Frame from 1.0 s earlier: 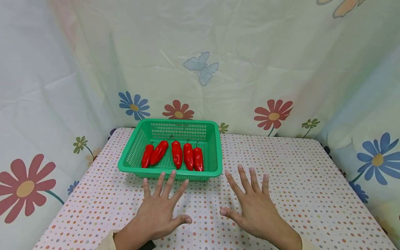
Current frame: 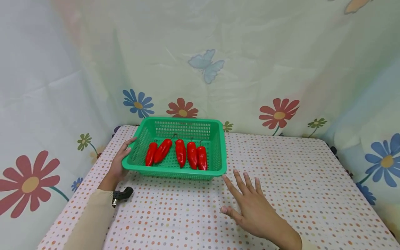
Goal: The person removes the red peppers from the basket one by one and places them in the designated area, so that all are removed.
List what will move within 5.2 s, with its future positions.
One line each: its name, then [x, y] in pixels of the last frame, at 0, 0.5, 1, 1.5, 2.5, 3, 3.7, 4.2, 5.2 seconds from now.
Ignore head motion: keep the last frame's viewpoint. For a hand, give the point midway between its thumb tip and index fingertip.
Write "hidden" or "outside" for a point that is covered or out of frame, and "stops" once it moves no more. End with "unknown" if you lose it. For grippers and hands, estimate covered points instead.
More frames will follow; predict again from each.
red pepper: [202, 158] [202, 158] [201, 157] [197, 155] [195, 143] [201, 138] [235, 140] [236, 152] [235, 153]
right hand: [229, 189] [213, 149] [207, 144] [207, 153] [201, 141] [209, 133] [244, 135] [245, 147] [236, 141]

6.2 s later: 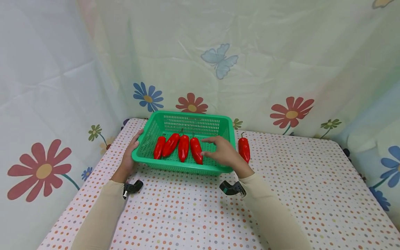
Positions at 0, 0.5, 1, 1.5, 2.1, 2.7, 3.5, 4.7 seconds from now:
right hand: [211, 147] [203, 149] [201, 155] [203, 157] [201, 149] [199, 146] [200, 153] [203, 154]

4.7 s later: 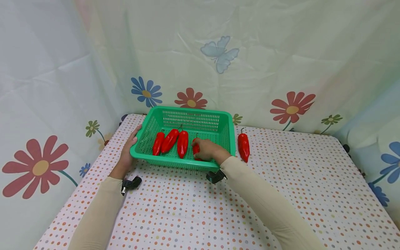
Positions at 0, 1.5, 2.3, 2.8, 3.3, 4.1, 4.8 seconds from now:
red pepper: [197, 149] [214, 133] [225, 133] [241, 132] [256, 137] [259, 149] [259, 151]
right hand: [202, 151] [218, 131] [231, 129] [247, 129] [262, 133] [266, 145] [265, 143]

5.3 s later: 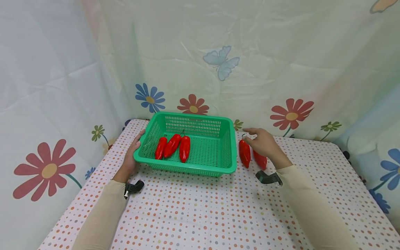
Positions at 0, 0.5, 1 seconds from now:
right hand: [252, 134] [227, 118] [204, 116]

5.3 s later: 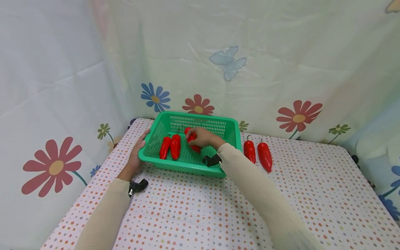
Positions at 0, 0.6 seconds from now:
right hand: [197, 142] [201, 134]

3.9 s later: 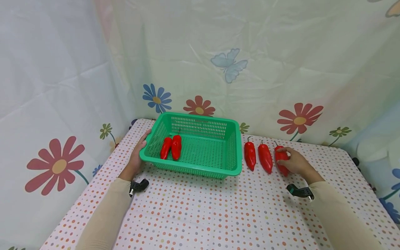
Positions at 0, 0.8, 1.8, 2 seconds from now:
right hand: [289, 157] [286, 150] [218, 125] [209, 125]

